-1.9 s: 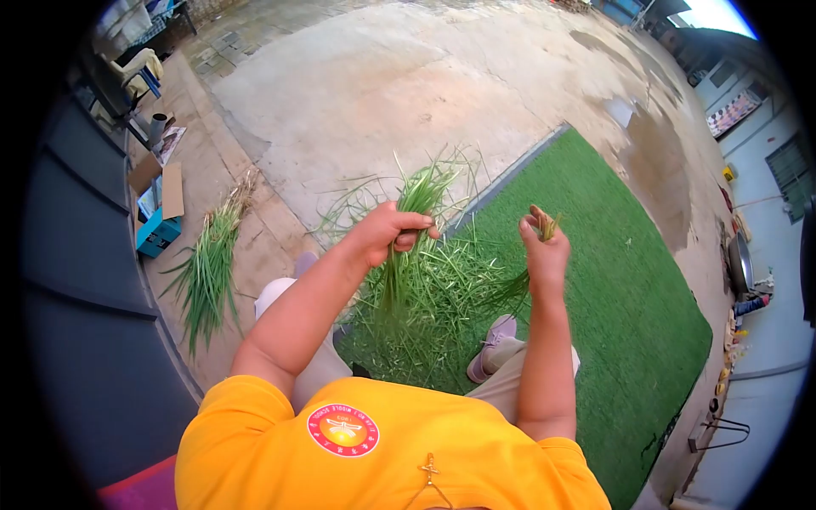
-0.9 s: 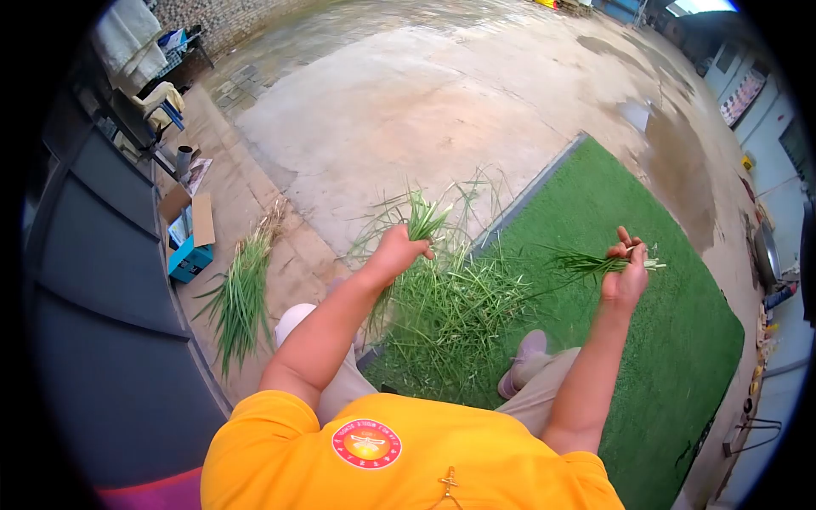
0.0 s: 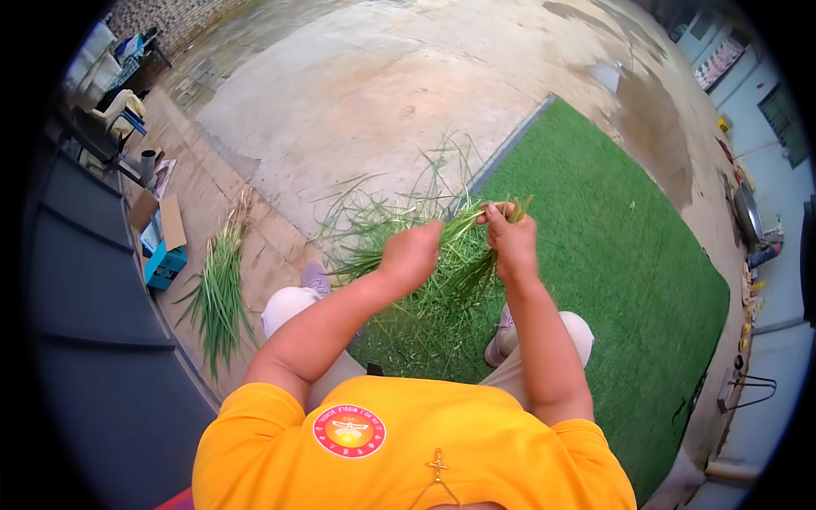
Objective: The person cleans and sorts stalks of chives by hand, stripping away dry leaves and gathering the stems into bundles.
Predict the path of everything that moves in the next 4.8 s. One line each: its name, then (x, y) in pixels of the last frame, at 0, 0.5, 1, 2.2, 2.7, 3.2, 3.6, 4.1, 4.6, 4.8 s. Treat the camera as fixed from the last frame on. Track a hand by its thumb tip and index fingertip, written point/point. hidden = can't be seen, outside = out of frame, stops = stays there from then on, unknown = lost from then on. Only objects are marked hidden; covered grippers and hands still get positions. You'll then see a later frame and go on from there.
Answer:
loose bunch of chives: (427, 242) (410, 236) (415, 246) (351, 213) (419, 235) (405, 231) (401, 235) (403, 232) (392, 220) (428, 239)
aligned bundle of chives: (491, 249) (554, 224) (523, 230) (524, 247) (489, 256) (509, 255) (496, 243) (528, 233) (574, 238) (510, 252)
left hand: (436, 248)/(432, 236) (419, 245)/(413, 237) (424, 246)/(421, 244) (358, 169)/(362, 170) (453, 237)/(449, 234) (433, 232)/(434, 228) (429, 232)/(430, 230) (427, 230)/(422, 235) (411, 214)/(416, 217) (446, 237)/(453, 244)
right hand: (487, 208)/(481, 211) (551, 182)/(551, 189) (501, 202)/(510, 185) (546, 191)/(540, 198) (473, 215)/(476, 222) (495, 213)/(493, 221) (472, 218)/(472, 211) (582, 195)/(576, 194) (618, 208)/(606, 201) (515, 196)/(511, 196)

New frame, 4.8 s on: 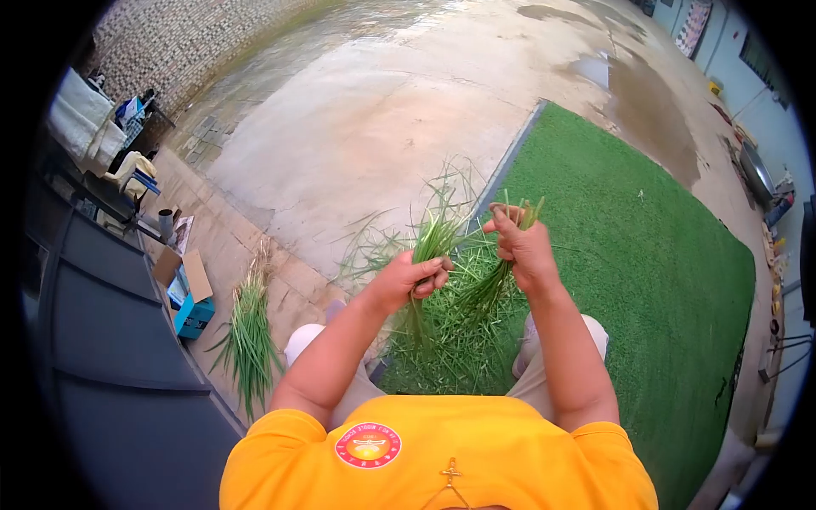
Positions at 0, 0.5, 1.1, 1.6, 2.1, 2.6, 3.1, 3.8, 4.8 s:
loose bunch of chives: (423, 265) (426, 266) (422, 269) (409, 264) (415, 264) (386, 252) (384, 248) (396, 254) (398, 259)
aligned bundle of chives: (502, 265) (503, 269) (502, 266) (511, 257) (480, 270) (541, 241) (520, 252) (499, 266) (473, 276)
left hand: (440, 261)/(448, 266) (439, 250)/(453, 264) (437, 257)/(448, 274) (424, 253)/(436, 264) (436, 256)/(442, 262) (395, 232)/(403, 239) (394, 230)/(398, 235) (412, 242)/(411, 243) (415, 244)/(418, 247)
right hand: (496, 211)/(495, 212) (481, 233)/(483, 232) (496, 215)/(497, 224) (487, 218)/(487, 219) (460, 236)/(464, 239) (582, 190)/(576, 191) (504, 209)/(504, 212) (483, 218)/(482, 228) (453, 235)/(450, 232)

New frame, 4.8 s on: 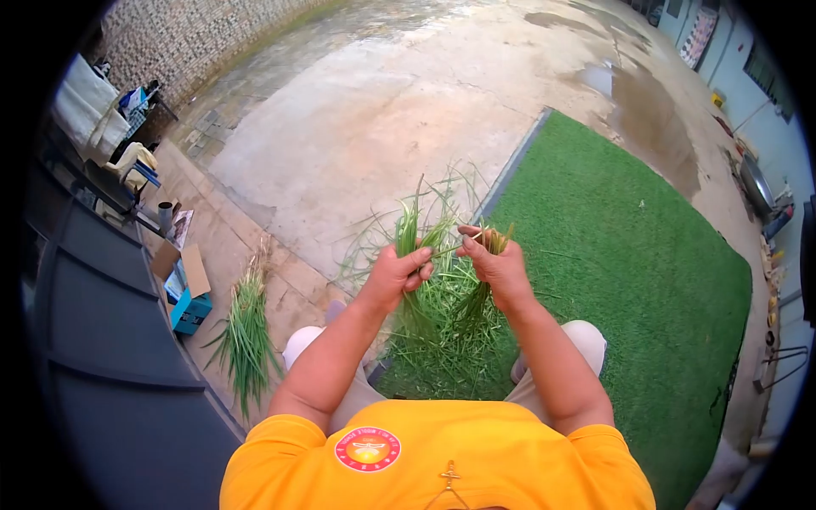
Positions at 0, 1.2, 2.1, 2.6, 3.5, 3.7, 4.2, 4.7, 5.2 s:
loose bunch of chives: (408, 261) (415, 264) (365, 242) (367, 244) (429, 272) (428, 274) (393, 250) (393, 249) (456, 281)
aligned bundle of chives: (483, 280) (482, 282) (533, 251) (537, 255) (499, 269) (494, 270) (515, 249) (554, 231) (503, 256)
left hand: (427, 247)/(428, 250) (439, 259)/(439, 261) (375, 217)/(379, 218) (373, 214)/(376, 214) (452, 259)/(459, 271) (454, 264)/(460, 272) (403, 227)/(413, 219) (410, 230)/(419, 231) (484, 281)/(481, 281)
right hand: (465, 239)/(461, 236) (468, 250)/(465, 248) (585, 205)/(576, 204) (585, 208)/(577, 206) (537, 211)/(528, 212) (525, 215)/(516, 215) (557, 208)/(550, 208) (602, 205)/(594, 202) (511, 215)/(503, 219)

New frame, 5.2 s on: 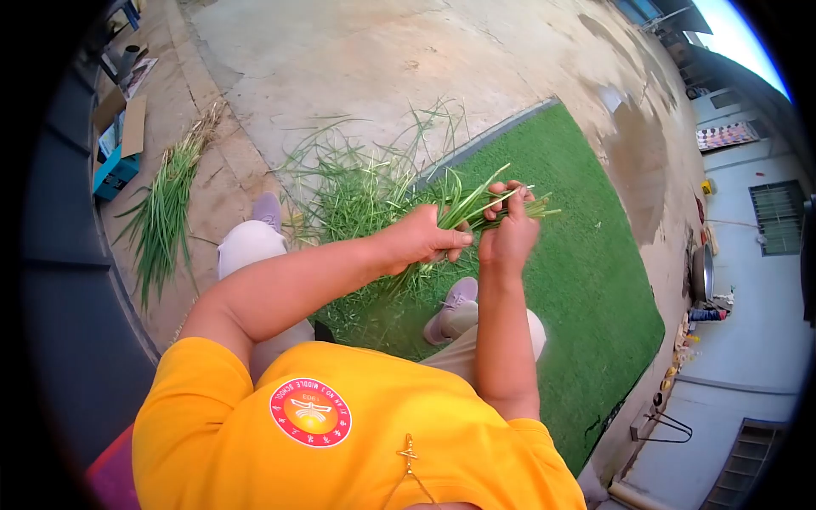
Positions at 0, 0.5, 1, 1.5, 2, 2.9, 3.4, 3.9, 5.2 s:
loose bunch of chives: (440, 229) (401, 201) (337, 138) (352, 147) (435, 200) (425, 222) (408, 181) (399, 175) (404, 191)
aligned bundle of chives: (495, 223) (460, 239) (482, 242) (530, 236) (532, 243) (503, 240) (519, 235) (556, 235) (500, 244)
left hand: (473, 243)/(467, 240) (435, 187)/(434, 190) (366, 107)/(378, 110) (382, 126)/(398, 128) (452, 215)/(462, 217) (433, 237)/(432, 238) (430, 196)/(432, 199) (423, 187)/(427, 186) (429, 182)/(434, 180)
right hand: (523, 188)/(512, 187) (463, 188)/(454, 200) (483, 202)/(473, 205) (581, 198)/(568, 186) (562, 194)/(554, 189) (494, 204)/(490, 195) (560, 192)/(552, 189) (602, 211)/(592, 205) (509, 193)/(507, 193)

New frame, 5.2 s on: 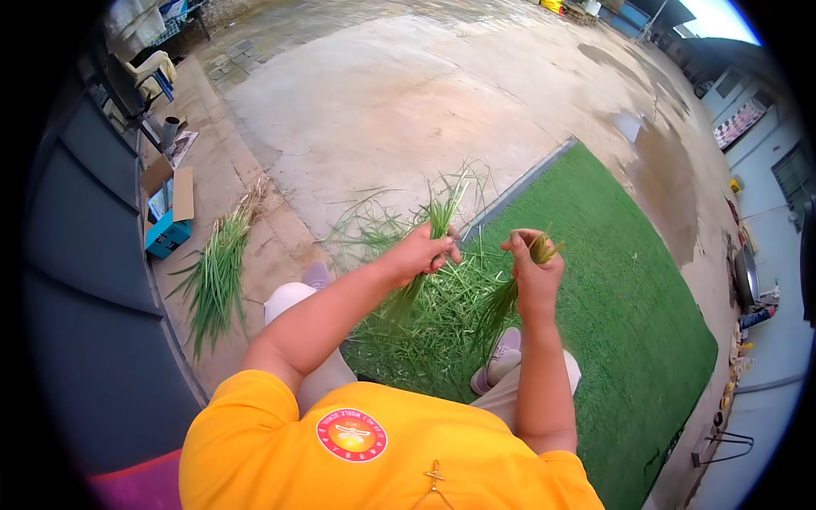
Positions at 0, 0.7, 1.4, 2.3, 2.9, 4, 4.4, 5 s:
loose bunch of chives: (431, 249) (435, 259) (433, 243) (411, 234) (419, 233) (429, 228) (364, 185) (464, 247)
aligned bundle of chives: (516, 283) (486, 286) (495, 281) (552, 270) (467, 283) (458, 286) (505, 279) (497, 275)
left hand: (451, 239)/(456, 236) (461, 250)/(460, 251) (457, 245)/(455, 232) (432, 214)/(432, 218) (409, 189)/(435, 200) (425, 196)/(439, 203) (347, 146)/(353, 149) (484, 259)/(485, 251)
right hand: (517, 237)/(517, 237) (488, 242)/(489, 243) (498, 238)/(494, 238) (621, 249)/(612, 238) (453, 253)/(456, 257) (455, 245)/(457, 243) (519, 230)/(513, 235) (518, 234)/(514, 232)

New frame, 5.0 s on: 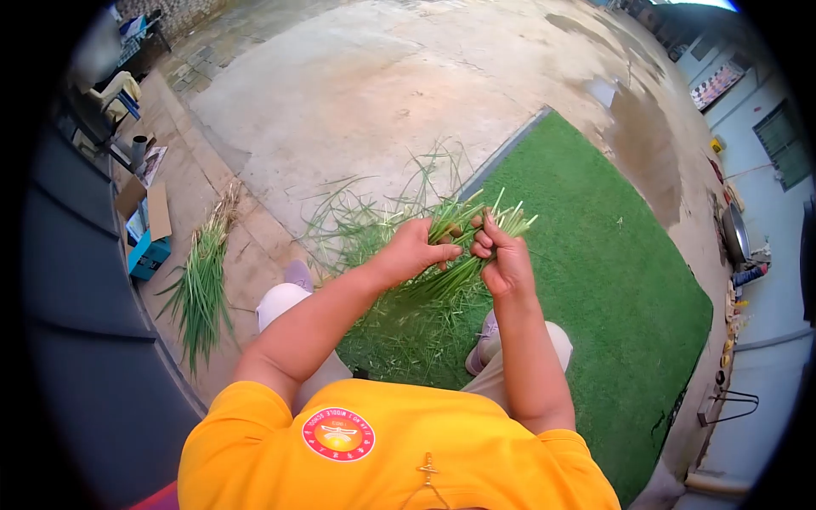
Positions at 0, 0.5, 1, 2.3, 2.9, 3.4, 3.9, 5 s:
loose bunch of chives: (436, 232) (377, 218) (383, 224) (394, 226) (384, 219) (336, 191) (409, 232) (398, 230)
aligned bundle of chives: (474, 258) (557, 247) (518, 241) (516, 249) (524, 254) (565, 261) (498, 257) (484, 260)
left hand: (458, 242)/(459, 234) (400, 203)/(399, 204) (404, 206)/(400, 214) (423, 214)/(419, 217) (403, 194)/(406, 200) (335, 157)/(351, 158) (430, 218)/(434, 215) (425, 237)/(424, 232)
right hand: (492, 213)/(488, 211) (587, 205)/(584, 203) (514, 198)/(513, 191) (541, 204)/(543, 205) (562, 208)/(557, 206) (616, 231)/(613, 226) (523, 210)/(521, 203) (467, 237)/(467, 234)

